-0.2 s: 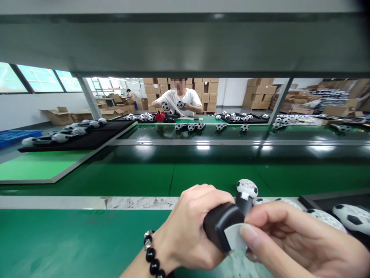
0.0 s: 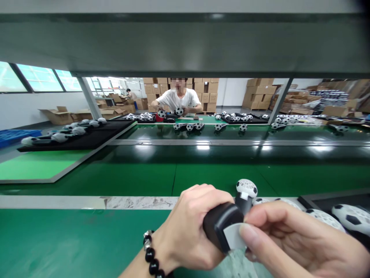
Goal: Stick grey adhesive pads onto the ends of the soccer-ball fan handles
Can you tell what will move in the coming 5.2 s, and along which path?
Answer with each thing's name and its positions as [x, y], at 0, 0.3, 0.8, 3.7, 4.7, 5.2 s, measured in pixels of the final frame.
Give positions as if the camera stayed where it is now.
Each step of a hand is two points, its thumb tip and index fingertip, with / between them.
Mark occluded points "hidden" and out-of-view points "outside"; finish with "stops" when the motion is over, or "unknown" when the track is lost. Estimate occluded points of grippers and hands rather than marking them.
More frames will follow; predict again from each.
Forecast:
soccer-ball fan with black handle: [220, 224] [220, 224] [220, 224] [267, 166] stops
soccer-ball fan with black handle: hidden hidden hidden [197, 154] [199, 155] [189, 176]
left hand: [226, 240]/[234, 221] [226, 239]/[233, 221] [226, 236]/[234, 219] [201, 176]/[200, 166] [196, 148]/[192, 148] [169, 139]/[182, 141]

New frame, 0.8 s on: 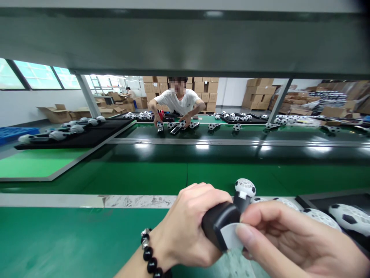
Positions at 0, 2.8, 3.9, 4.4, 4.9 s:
soccer-ball fan with black handle: [218, 223] [265, 165] stops
soccer-ball fan with black handle: hidden [196, 153] [198, 155] [188, 175] [232, 206]
left hand: [223, 235]/[232, 218] [199, 176]/[199, 165] [195, 148]/[191, 148] [168, 138]/[181, 140] [274, 234]/[243, 196]

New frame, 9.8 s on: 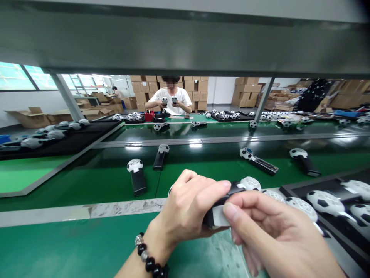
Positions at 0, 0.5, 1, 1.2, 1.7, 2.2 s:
soccer-ball fan with black handle: [213, 215] [213, 215] [212, 214] [219, 226] [215, 235] [226, 183]
grey adhesive pad: hidden hidden [218, 216] [224, 230] [220, 239] [214, 183]
left hand: [237, 218]/[229, 189] [237, 220]/[230, 189] [239, 224]/[227, 187] [236, 238]/[234, 196] [244, 250]/[240, 210] [215, 189]/[196, 150]

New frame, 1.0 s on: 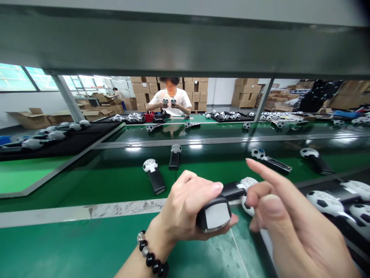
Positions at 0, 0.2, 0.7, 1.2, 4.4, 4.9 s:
soccer-ball fan with black handle: [212, 213] [218, 224] [214, 233] [227, 182] [277, 160] [277, 160]
soccer-ball fan with black handle: [236, 190] [236, 190] [236, 190] [236, 190] hidden [203, 215]
soccer-ball fan with black handle: [175, 156] [175, 156] [175, 156] [175, 156] [175, 156] [231, 161]
grey adhesive pad: [217, 215] [223, 229] [219, 237] [214, 184] hidden hidden
left hand: [238, 223]/[226, 187] [235, 237]/[233, 195] [243, 248]/[239, 209] [215, 189]/[196, 151] unknown

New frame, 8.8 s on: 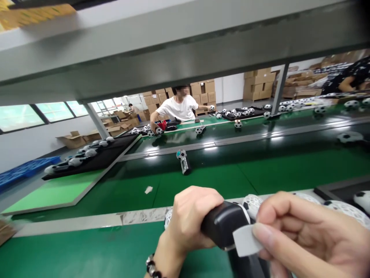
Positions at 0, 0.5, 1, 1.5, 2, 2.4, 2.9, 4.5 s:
soccer-ball fan with black handle: [223, 223] [225, 225] [225, 226] [225, 224] [224, 224] [224, 224] [224, 224] [223, 237]
grey adhesive pad: [246, 240] [242, 236] [242, 238] [241, 234] [240, 235] [239, 233] [239, 234] [233, 246]
left hand: [232, 225]/[227, 204] [235, 226]/[228, 206] [235, 226]/[229, 206] [234, 227]/[229, 205] [233, 222]/[231, 206] [234, 224]/[229, 205] [234, 223]/[230, 207] [231, 238]/[230, 205]
right hand: [240, 231]/[257, 241] [237, 229]/[252, 235] [239, 227]/[252, 234] [234, 230]/[250, 235] [231, 230]/[248, 234] [232, 224]/[248, 232] [231, 225]/[248, 232] [245, 214]/[219, 228]

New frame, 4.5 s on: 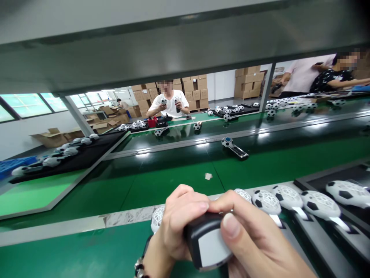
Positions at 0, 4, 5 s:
soccer-ball fan with black handle: [203, 238] [204, 223] [204, 226]
grey adhesive pad: [213, 247] hidden [217, 232]
left hand: [213, 238]/[213, 203] [236, 266]/[213, 198] outside/[215, 201]

